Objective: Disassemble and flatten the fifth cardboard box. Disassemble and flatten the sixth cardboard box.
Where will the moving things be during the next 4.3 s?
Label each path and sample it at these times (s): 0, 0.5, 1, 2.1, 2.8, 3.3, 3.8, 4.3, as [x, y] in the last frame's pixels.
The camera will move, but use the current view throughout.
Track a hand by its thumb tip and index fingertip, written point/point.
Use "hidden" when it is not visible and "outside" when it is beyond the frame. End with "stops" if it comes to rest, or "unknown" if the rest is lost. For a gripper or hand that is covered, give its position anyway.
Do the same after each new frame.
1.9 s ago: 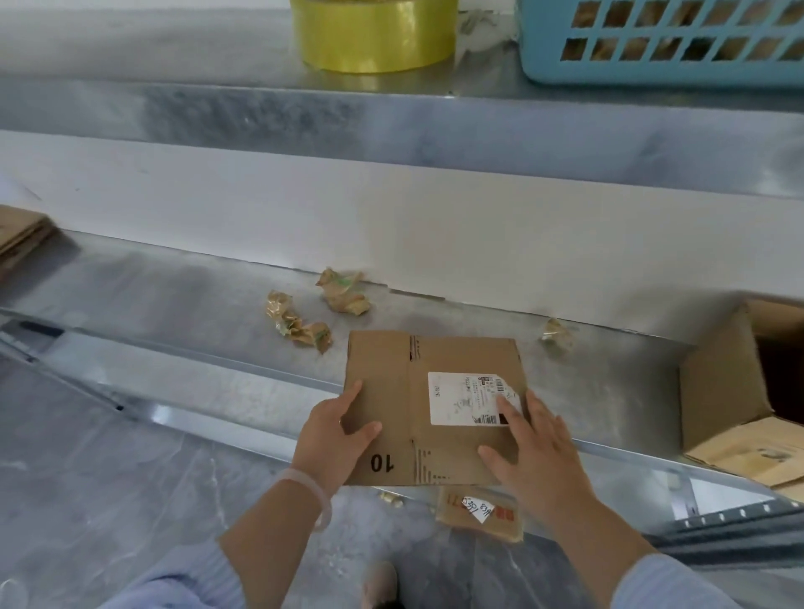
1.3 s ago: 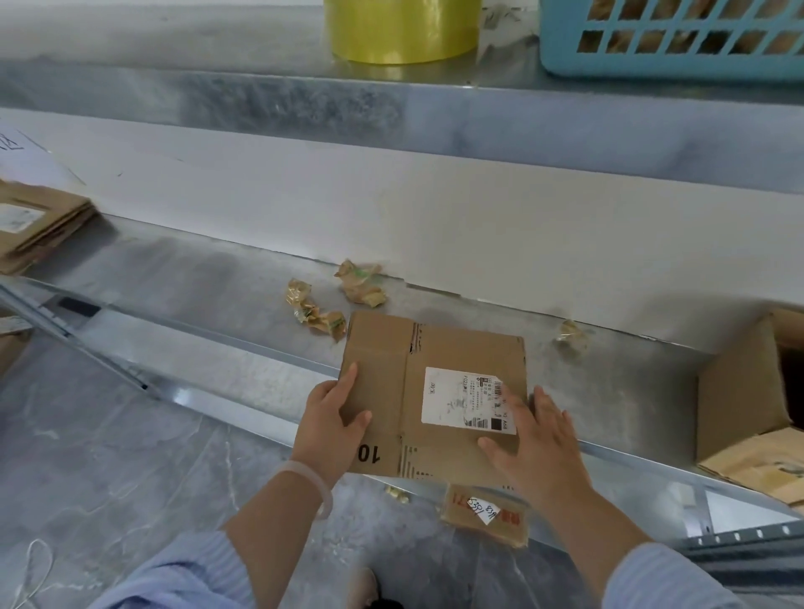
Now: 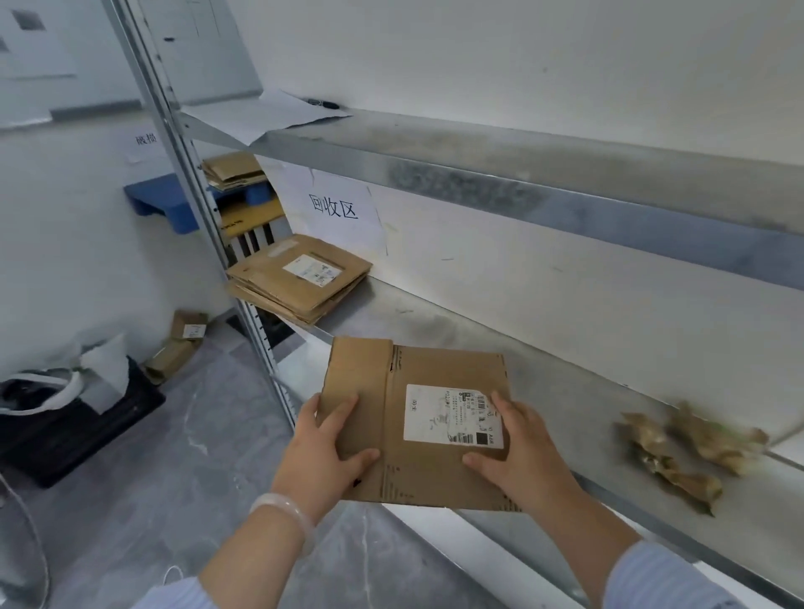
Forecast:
flattened cardboard box marked 10: [418, 423] [346, 303] [294, 257] [270, 247] [241, 220] [290, 254] hidden hidden
left hand: [375, 448]/[350, 391] [320, 329]/[302, 295] [282, 278]/[280, 255] [279, 282]/[294, 262] [307, 275]/[326, 257] [444, 402]/[483, 371] outside outside
right hand: [463, 454]/[495, 389] [380, 336]/[405, 300] [327, 291]/[357, 270] [305, 286]/[338, 271] [316, 286]/[351, 268] [443, 422]/[522, 403] outside outside

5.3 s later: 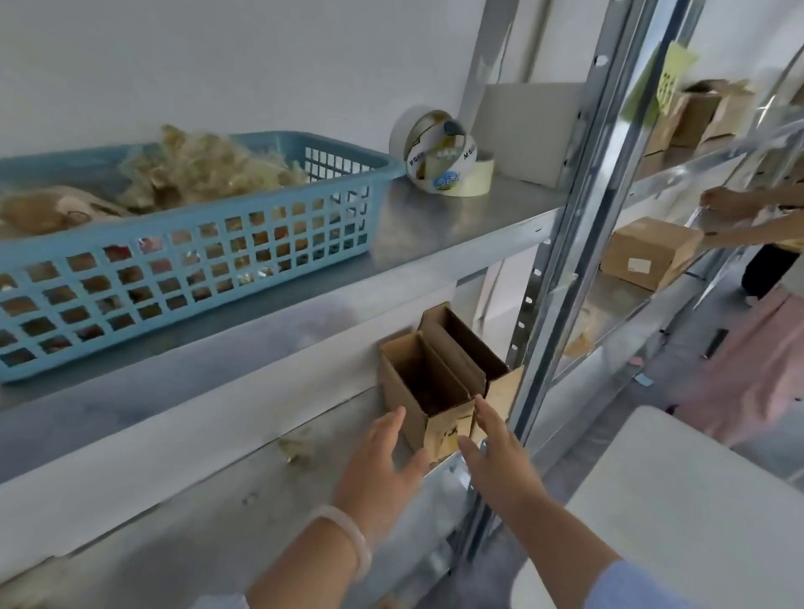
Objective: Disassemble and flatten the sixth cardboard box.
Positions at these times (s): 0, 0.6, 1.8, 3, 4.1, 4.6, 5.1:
small cardboard box with green mark: [425, 393] [400, 405] [259, 489] [207, 511] [236, 503] stops
left hand: [427, 447]/[403, 401] [376, 402]/[359, 391] [190, 498]/[208, 468] [126, 516]/[135, 502] [205, 494]/[221, 435] [261, 485]/[247, 432] [264, 480]/[249, 430]
right hand: [457, 434]/[474, 391] [442, 436]/[419, 414] [276, 524]/[248, 447] [241, 534]/[226, 445] [290, 494]/[264, 483] [290, 478]/[289, 485] [302, 428]/[302, 432]

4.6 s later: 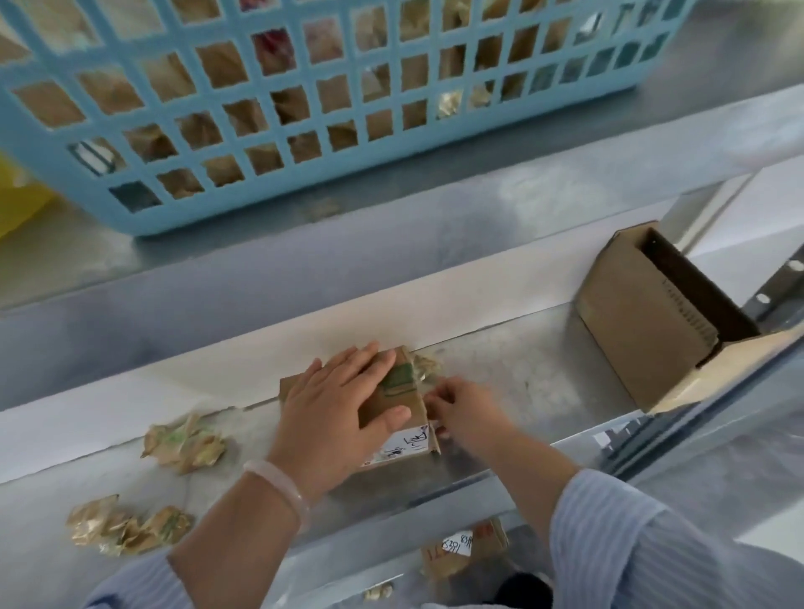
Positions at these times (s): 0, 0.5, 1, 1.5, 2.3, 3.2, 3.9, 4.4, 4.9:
small cardboard box with green mark: [371, 408] [373, 413] [357, 416] [363, 413] [374, 431] [378, 433] [370, 440] stops
small strip of clear packing tape: hidden [436, 375] [398, 362] [395, 363] [367, 390] [375, 399] [348, 409] [346, 418] [337, 418]
left hand: [404, 404]/[391, 344] [407, 399]/[393, 342] [394, 340]/[407, 360] [388, 364]/[386, 365] [332, 377]/[339, 387] [403, 415]/[381, 385] [332, 402]/[321, 413] [342, 422]/[347, 396] [333, 414]/[326, 422]
right hand: [427, 397]/[426, 406] [448, 351]/[449, 356] [394, 346]/[387, 354] [400, 387]/[411, 306] [392, 457]/[389, 376] [401, 458]/[395, 381] [395, 458]/[394, 389] [394, 457]/[384, 400] [394, 453]/[385, 400]

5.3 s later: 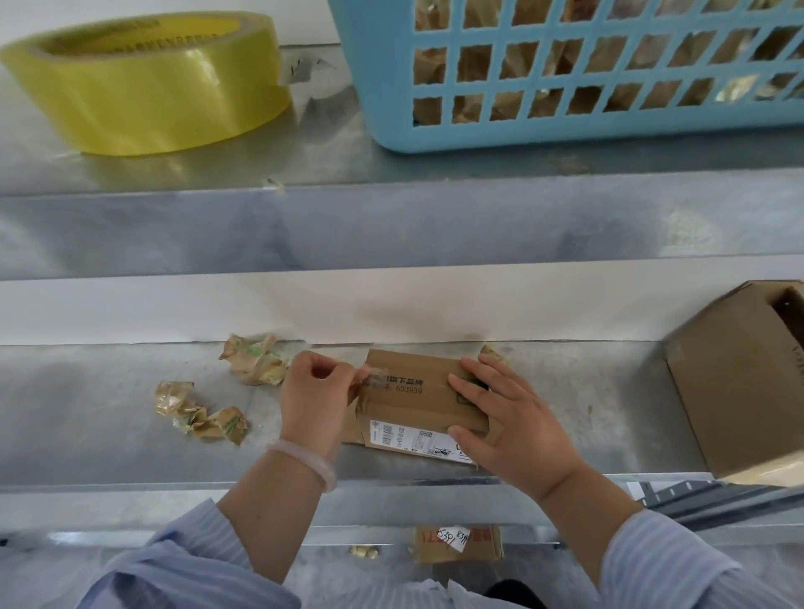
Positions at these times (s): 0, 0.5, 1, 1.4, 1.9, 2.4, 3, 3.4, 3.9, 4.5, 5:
small strip of clear packing tape: [368, 375] [391, 376] [380, 384] [337, 379] [371, 377] [355, 369] [353, 381] [347, 383] [353, 384] [356, 394] [360, 393]
left hand: [352, 369]/[338, 368] [393, 371]/[395, 381] [383, 380]/[382, 381] [333, 378]/[336, 378] [380, 377]/[370, 368] [355, 363]/[349, 371] [354, 381]/[348, 375] [352, 389]/[342, 390] [358, 393]/[359, 387] [359, 394]/[355, 395] [365, 393]/[365, 394]
right hand: [449, 428]/[451, 378] [451, 427]/[446, 378] [423, 422]/[418, 380] stops

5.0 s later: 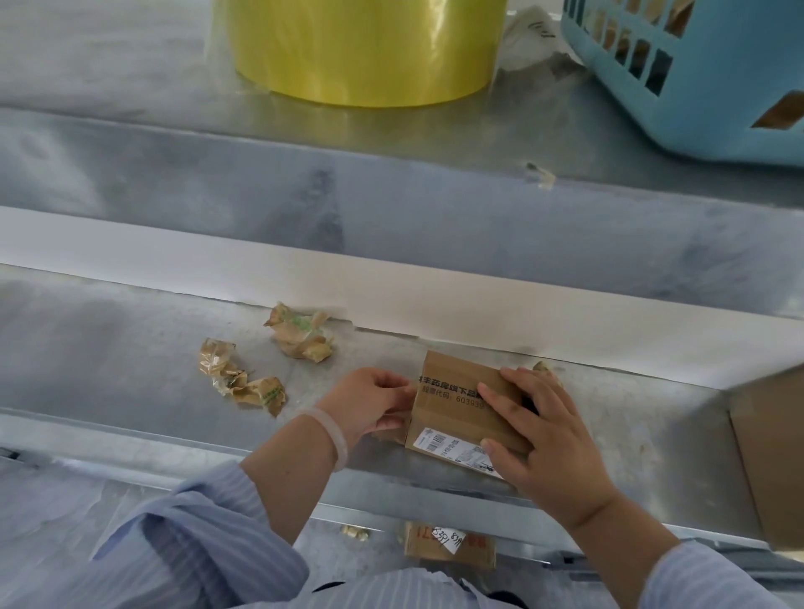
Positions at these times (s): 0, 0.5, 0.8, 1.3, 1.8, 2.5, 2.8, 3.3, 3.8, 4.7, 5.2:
small cardboard box with green mark: [469, 413] [468, 413] [470, 413] [480, 415] [474, 412] [477, 418] [476, 419] [481, 413] [477, 408] [460, 445] [462, 453]
small strip of clear packing tape: [412, 389] [380, 395] [401, 392] [385, 334] [372, 339] [355, 345] stops
left hand: [414, 390]/[412, 390] [380, 392]/[378, 386] [404, 393]/[400, 392] [395, 331]/[398, 329] [420, 363]/[436, 350] [439, 366]/[454, 357] [449, 414]/[447, 351] [441, 330]/[428, 338] [431, 374]/[424, 297] [428, 448]/[423, 384] [451, 477]/[443, 402]
right hand: [484, 436]/[482, 388] [485, 435]/[482, 387] [488, 437]/[483, 387] [511, 431]/[514, 380] [493, 434]/[502, 387] [504, 445]/[514, 412] [514, 452]/[508, 457] [506, 435]/[526, 376] [528, 398]/[548, 359] [508, 473]/[514, 446] [506, 464]/[533, 431]

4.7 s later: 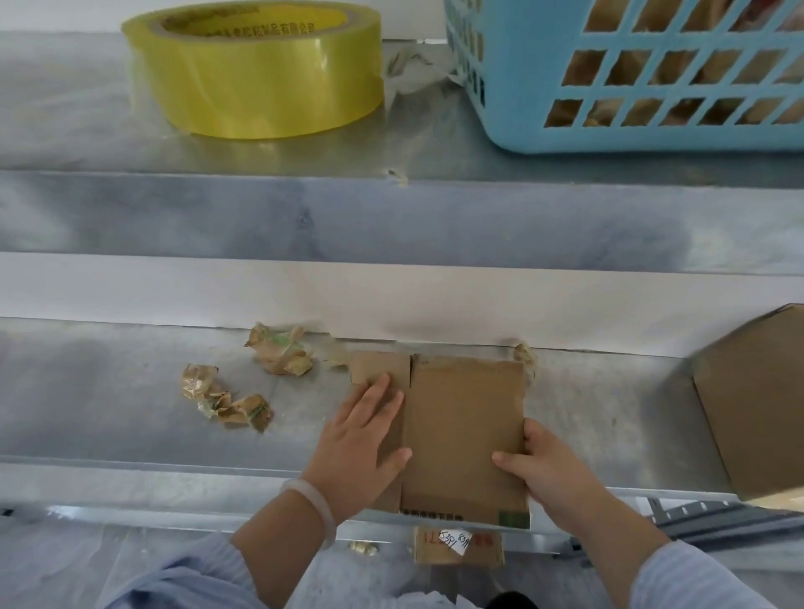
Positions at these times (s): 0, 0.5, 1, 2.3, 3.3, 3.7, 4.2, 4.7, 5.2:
small cardboard box with green mark: [440, 437] [444, 445] [430, 420] [431, 418] [429, 419] [431, 419] [431, 418] [428, 459] [255, 538]
left hand: [409, 443]/[399, 383] [434, 469]/[422, 399] [431, 436]/[417, 377] [430, 430]/[413, 378] [427, 406]/[413, 361] [426, 434]/[411, 377] [431, 438]/[406, 376] [404, 471]/[365, 417] [195, 559]/[153, 490]
right hand: [489, 459]/[492, 433] [487, 451]/[511, 417] [432, 430]/[450, 376] [437, 444]/[450, 382] [439, 404]/[444, 359] [448, 432]/[458, 371] [449, 422]/[481, 368] [463, 468]/[502, 413] [323, 534]/[340, 458]

